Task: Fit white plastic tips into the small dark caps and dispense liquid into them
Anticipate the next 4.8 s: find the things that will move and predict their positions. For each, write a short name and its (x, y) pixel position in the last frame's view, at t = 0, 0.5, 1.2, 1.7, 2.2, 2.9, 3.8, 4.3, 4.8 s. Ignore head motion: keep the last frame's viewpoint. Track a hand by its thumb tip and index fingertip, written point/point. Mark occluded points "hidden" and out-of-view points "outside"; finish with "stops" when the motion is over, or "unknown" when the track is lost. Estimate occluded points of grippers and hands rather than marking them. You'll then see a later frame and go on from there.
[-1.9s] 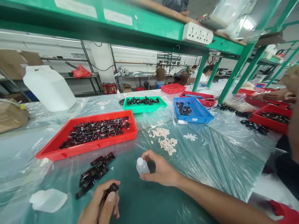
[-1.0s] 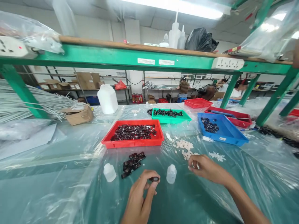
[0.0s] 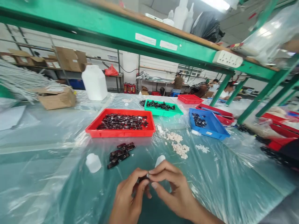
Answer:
small dark cap: (143, 178) (143, 170) (147, 176) (147, 177) (149, 178) (146, 176) (145, 177) hidden hidden
left hand: (149, 179)/(154, 179) (144, 172)/(149, 167) (149, 178)/(154, 171) (149, 179)/(155, 172) (150, 180)/(157, 174) (149, 178)/(153, 177) (151, 177)/(150, 175) unknown
right hand: (155, 183)/(151, 183) (199, 143)/(199, 142) (203, 151)/(205, 148) (203, 149)/(205, 147) (203, 146)/(205, 144) (155, 171)/(147, 172) (157, 177)/(153, 172) (152, 181)/(153, 175) (167, 178)/(164, 161)

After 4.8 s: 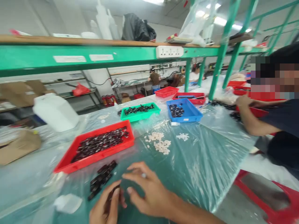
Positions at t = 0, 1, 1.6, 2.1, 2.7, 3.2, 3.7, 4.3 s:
small translucent squeeze bottle: (141, 171) (141, 171) (142, 173) (134, 175) (135, 178) (138, 178) (140, 180) (142, 182)
small dark cap: hidden hidden hidden (116, 196) (116, 191) (116, 191) (119, 191) (121, 192)
right hand: (130, 193)/(122, 178) (146, 165)/(140, 165) (139, 178)/(141, 171) (129, 177)/(126, 171) (133, 182)/(126, 173) (138, 179)/(131, 173) unknown

